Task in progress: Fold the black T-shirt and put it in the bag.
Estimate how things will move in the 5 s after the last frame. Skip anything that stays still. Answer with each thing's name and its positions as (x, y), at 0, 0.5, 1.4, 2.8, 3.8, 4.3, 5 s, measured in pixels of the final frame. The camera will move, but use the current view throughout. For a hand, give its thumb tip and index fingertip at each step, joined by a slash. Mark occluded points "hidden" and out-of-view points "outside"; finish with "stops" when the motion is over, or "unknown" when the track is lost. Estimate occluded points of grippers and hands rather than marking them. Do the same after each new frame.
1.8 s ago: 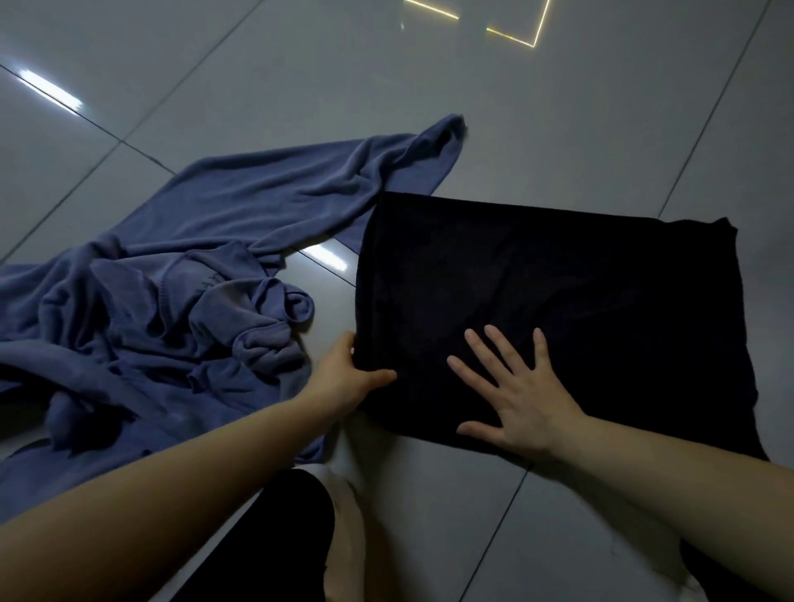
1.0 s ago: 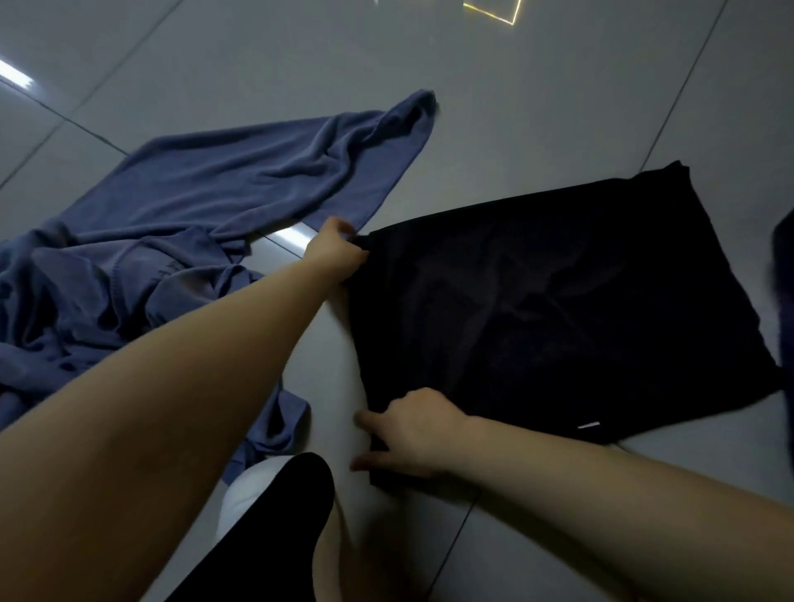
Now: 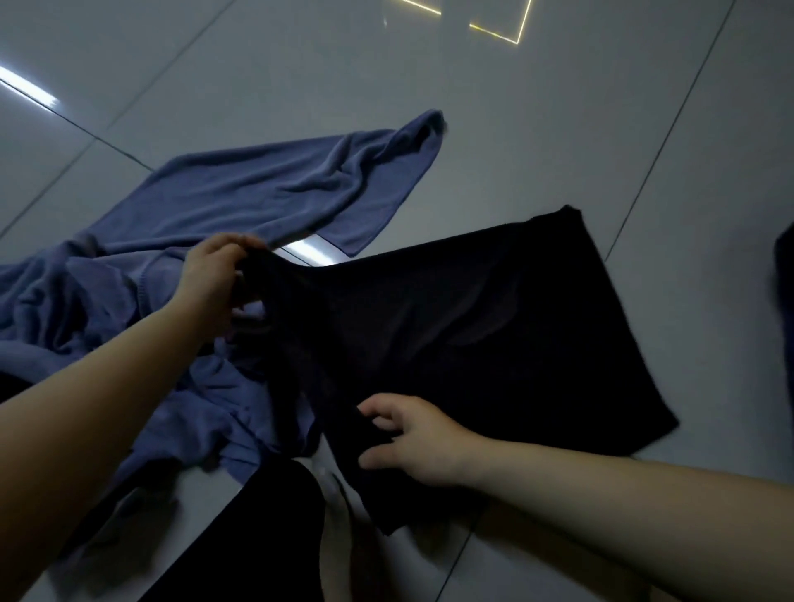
black T-shirt: (471, 354) (482, 368) (489, 371) (476, 388) (474, 345) (468, 338) (464, 334)
left hand: (243, 258)/(267, 249) (503, 210)/(520, 203) (538, 323)/(552, 279) (402, 385)/(417, 381) (377, 305)/(378, 306) (396, 313)/(369, 293) (370, 315)/(372, 319)
right hand: (358, 462)/(348, 410) (561, 447)/(534, 412) (586, 444)/(558, 383) (566, 440)/(554, 434) (552, 296)/(545, 271) (501, 318)/(504, 259) (510, 278)/(502, 268)

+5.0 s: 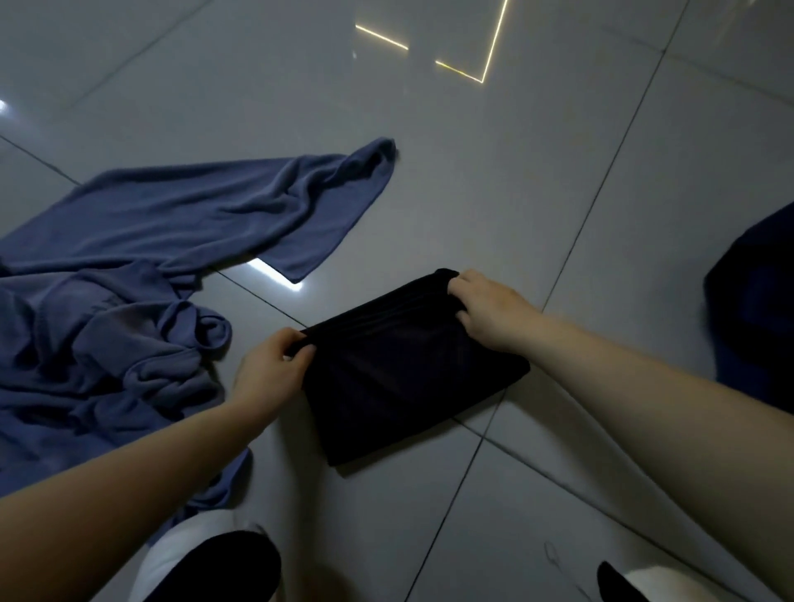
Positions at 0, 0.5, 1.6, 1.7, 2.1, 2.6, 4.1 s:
black T-shirt: (409, 366) (404, 377) (389, 382) (387, 381) (391, 380) (410, 380) (555, 418)
left hand: (310, 346)/(313, 350) (301, 331)/(304, 334) (325, 373)/(321, 339) (324, 367)/(315, 339) (347, 362)/(342, 333) (389, 361)/(368, 292) (581, 427)/(585, 354)
right hand: (457, 308)/(450, 298) (452, 324)/(450, 303) (395, 411)/(373, 329) (391, 410)/(375, 323) (393, 411)/(385, 324) (407, 402)/(420, 324) (624, 414)/(616, 396)

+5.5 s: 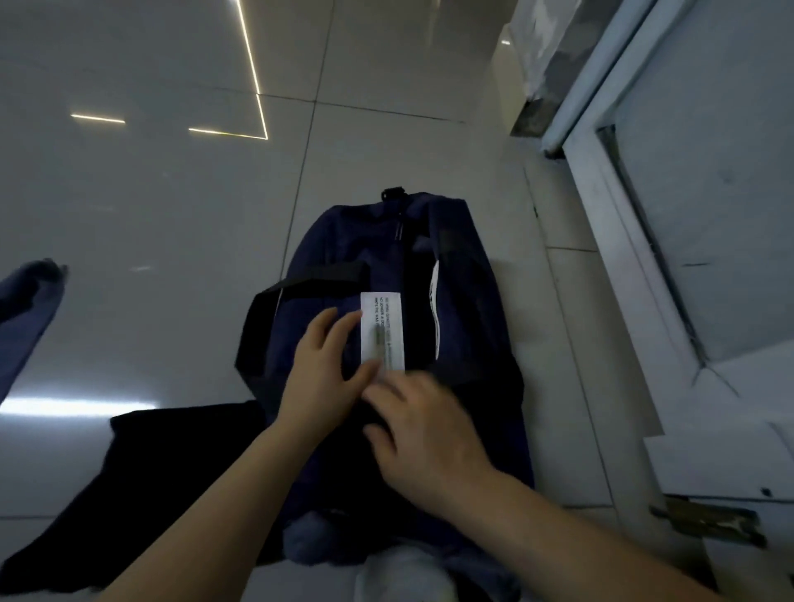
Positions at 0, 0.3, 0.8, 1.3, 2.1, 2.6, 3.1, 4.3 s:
black T-shirt: (143, 478) (143, 478) (143, 478) (143, 478) (143, 478) (143, 478) (69, 538) (98, 518)
navy duffel bag: (391, 366) (394, 367) (405, 367) (411, 395) (392, 385) stops
left hand: (384, 357)/(357, 307) (409, 385)/(370, 314) (318, 358)/(315, 305) (257, 456)/(261, 393) (278, 482)/(268, 423) (135, 519)/(119, 469) outside (94, 551)/(63, 489)
right hand: (368, 438)/(361, 398) (496, 383)/(500, 336) (507, 378)/(520, 334) (550, 447)/(548, 381) (491, 448)/(491, 391) (127, 535)/(128, 481) (120, 528)/(114, 499) (83, 549)/(74, 482)

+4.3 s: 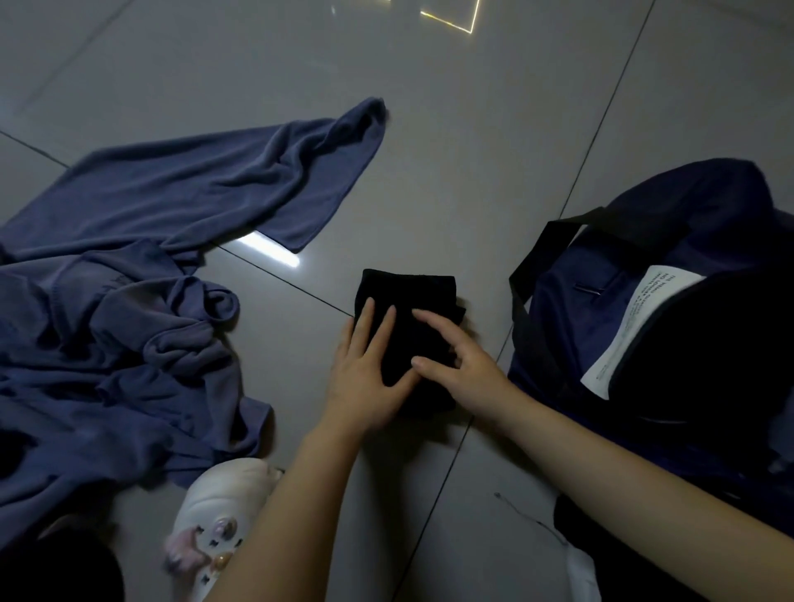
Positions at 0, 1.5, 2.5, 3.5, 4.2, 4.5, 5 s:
black T-shirt: (407, 338) (644, 343) (568, 354) (664, 337) (694, 388) (694, 388) (725, 391)
navy duffel bag: (670, 329) (688, 352) (637, 338) (658, 338) (631, 343) (638, 351) (655, 355)
left hand: (416, 363)/(387, 303) (548, 370)/(582, 259) (518, 380)/(498, 278) (712, 388)/(677, 376) (642, 382)/(609, 377) (663, 389)/(630, 381) (699, 434)/(729, 366)
right hand: (408, 357)/(410, 303) (668, 377)/(651, 333) (600, 389)/(612, 297) (683, 417)/(718, 323) (691, 453)/(769, 410) (793, 476)/outside outside

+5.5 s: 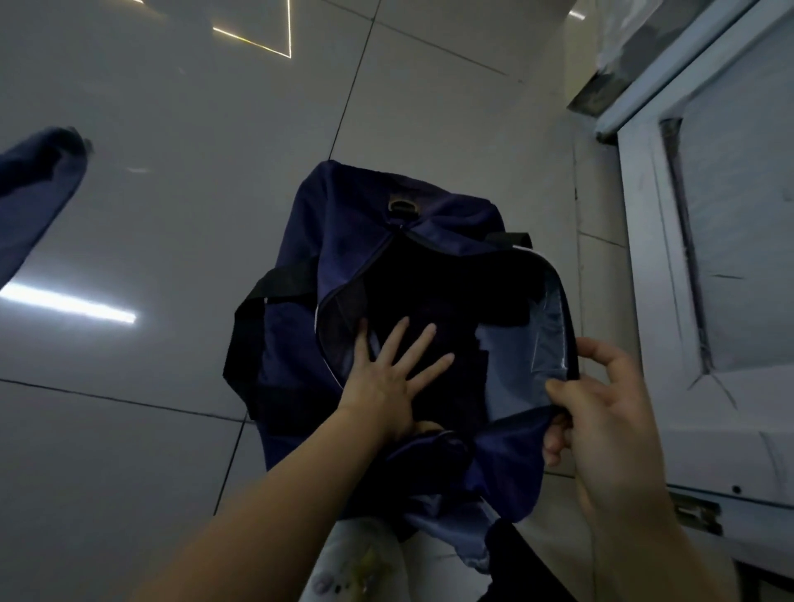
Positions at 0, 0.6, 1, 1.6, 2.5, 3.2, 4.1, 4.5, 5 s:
black T-shirt: (428, 360) (441, 369) (429, 363) (350, 343) (350, 343) (303, 345) (466, 305) stops
navy duffel bag: (403, 348) (408, 350) (400, 348) (363, 336) (355, 329) (350, 330) (349, 342) (370, 326) (366, 314)
left hand: (449, 423)/(454, 347) (458, 440)/(477, 371) (426, 387)/(417, 326) (260, 410)/(254, 324) (168, 426)/(137, 299) (150, 444)/(113, 310) (292, 371)/(210, 270) (293, 342)/(256, 240) (278, 290)/(245, 210)
right hand: (550, 378)/(560, 341) (552, 390)/(564, 353) (550, 375)/(562, 346) (419, 336)/(417, 304) (311, 364)/(302, 338) (257, 460)/(257, 375) (344, 305)/(344, 261) (506, 158)/(510, 195) (485, 164)/(483, 189)

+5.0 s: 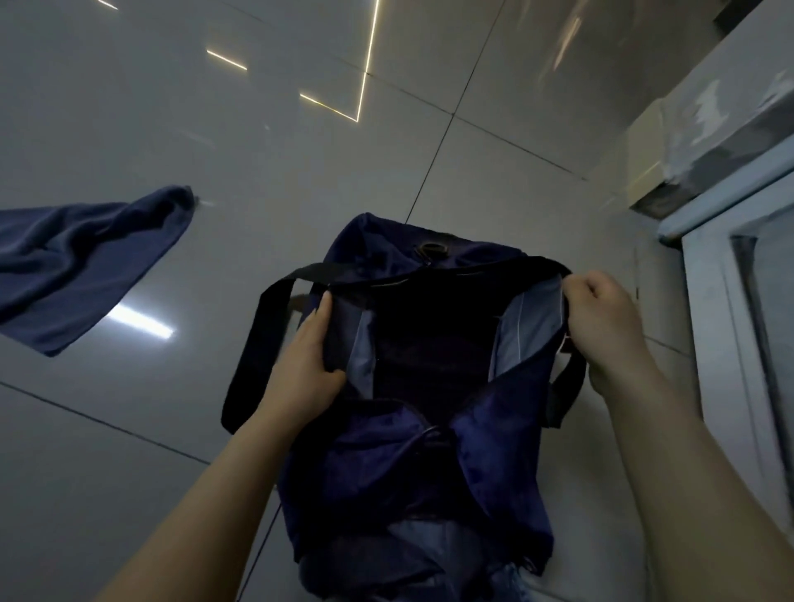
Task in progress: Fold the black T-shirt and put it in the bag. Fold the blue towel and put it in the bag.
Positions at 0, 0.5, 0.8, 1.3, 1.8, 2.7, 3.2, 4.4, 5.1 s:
navy duffel bag: (416, 391) (485, 408) (487, 417) (493, 424) stops
blue towel: (74, 261) (74, 261) (74, 261) (74, 261) (74, 261) outside outside outside hidden
left hand: (345, 364)/(329, 284) (467, 405)/(456, 329) (505, 399)/(480, 331) (361, 386)/(368, 386) unknown
right hand: (570, 276)/(567, 301) (678, 332)/(654, 339) (674, 382)/(652, 386) (577, 417)/(564, 426) unknown

